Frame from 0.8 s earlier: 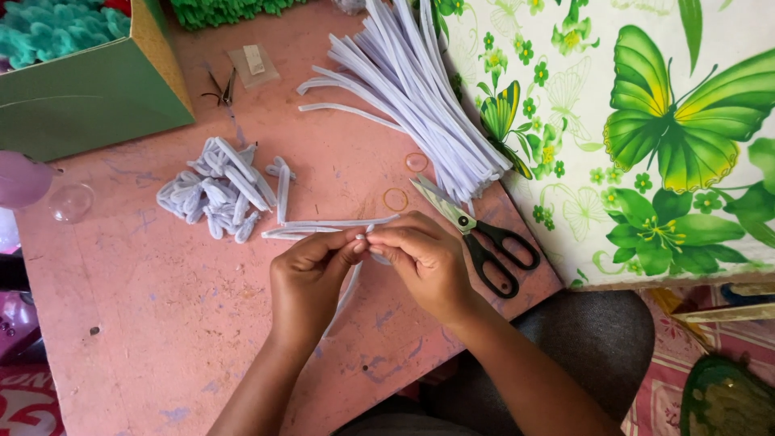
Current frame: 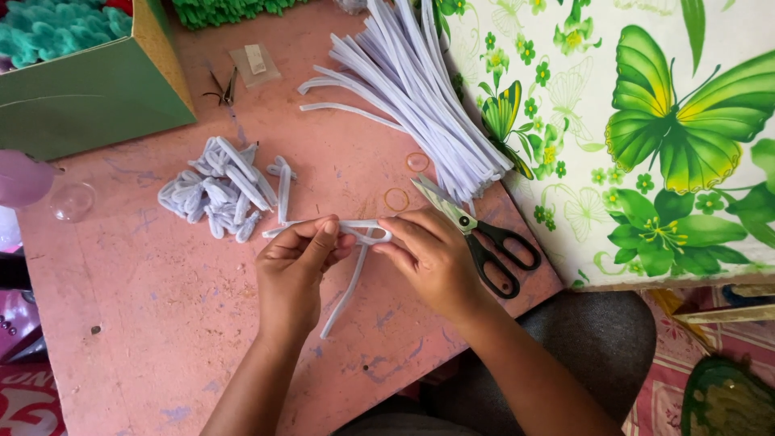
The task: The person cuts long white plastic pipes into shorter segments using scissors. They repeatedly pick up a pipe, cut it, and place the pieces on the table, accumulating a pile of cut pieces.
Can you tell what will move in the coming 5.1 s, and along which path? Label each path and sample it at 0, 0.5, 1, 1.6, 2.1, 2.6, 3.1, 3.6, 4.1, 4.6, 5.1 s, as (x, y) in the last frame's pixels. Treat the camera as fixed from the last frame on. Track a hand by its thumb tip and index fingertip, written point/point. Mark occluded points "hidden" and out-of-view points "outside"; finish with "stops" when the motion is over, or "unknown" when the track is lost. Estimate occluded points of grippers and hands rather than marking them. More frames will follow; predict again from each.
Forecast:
short white pipe cleaner: (361, 230) (360, 227) (266, 179) stops
short white pipe cleaner: (344, 222) (344, 222) (345, 224) (384, 218) (400, 212) (377, 232) (374, 244) (360, 228) (363, 228) (283, 171) (278, 173)
short white pipe cleaner: (317, 238) (317, 238) (317, 238) (317, 238) (317, 238) (317, 238) (317, 238) (317, 238) (317, 238) (317, 238) (367, 239)
left hand: (332, 225)/(335, 220) (329, 224)/(334, 222) (321, 217)/(310, 194) (343, 224)/(347, 233) (360, 237)/(359, 234) (353, 231)/(358, 220) (360, 237)/(356, 228) (328, 222)/(332, 217) (334, 224)/(339, 225) (289, 204)/(269, 172) (366, 239)/(360, 237)
right hand: (375, 240)/(377, 219) (385, 231)/(382, 227) (395, 218)/(397, 218) (431, 205)/(424, 205) (438, 198)/(432, 188) (408, 217)/(392, 202) (374, 235)/(366, 235) (375, 239)/(376, 219) (386, 227)/(384, 221) (376, 249)/(375, 232) (397, 225)/(391, 221)

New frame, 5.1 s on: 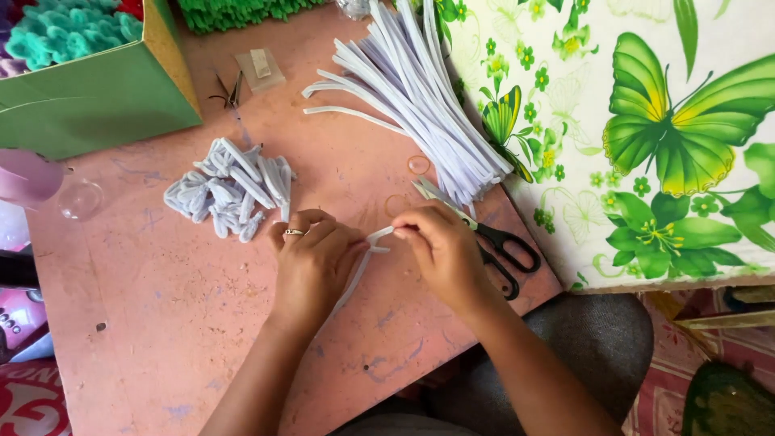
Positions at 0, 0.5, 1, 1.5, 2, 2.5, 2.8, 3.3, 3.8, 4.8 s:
short white pipe cleaner: (369, 237) (368, 231) (384, 210) (376, 237) (374, 247) (363, 227) (361, 225) (311, 189) (334, 196) (334, 196)
short white pipe cleaner: (375, 248) (375, 248) (375, 248) (375, 248) (375, 248) (375, 248) (375, 248) (375, 248) (361, 228) (376, 216)
left hand: (367, 240)/(362, 238) (356, 233)/(353, 240) (338, 226)/(332, 224) (356, 232)/(350, 225) (368, 238)/(364, 234) (332, 224)/(332, 219) (331, 221)/(333, 218) (298, 209)/(289, 197) (351, 230)/(348, 232) (350, 235)/(339, 227)
right hand: (398, 226)/(392, 222) (400, 236)/(400, 204) (432, 203)/(422, 194) (404, 219)/(393, 212) (370, 240)/(366, 239) (374, 236)/(379, 217) (383, 229)/(383, 222) (382, 250)/(377, 241) (406, 221)/(401, 223) (434, 195)/(428, 190)

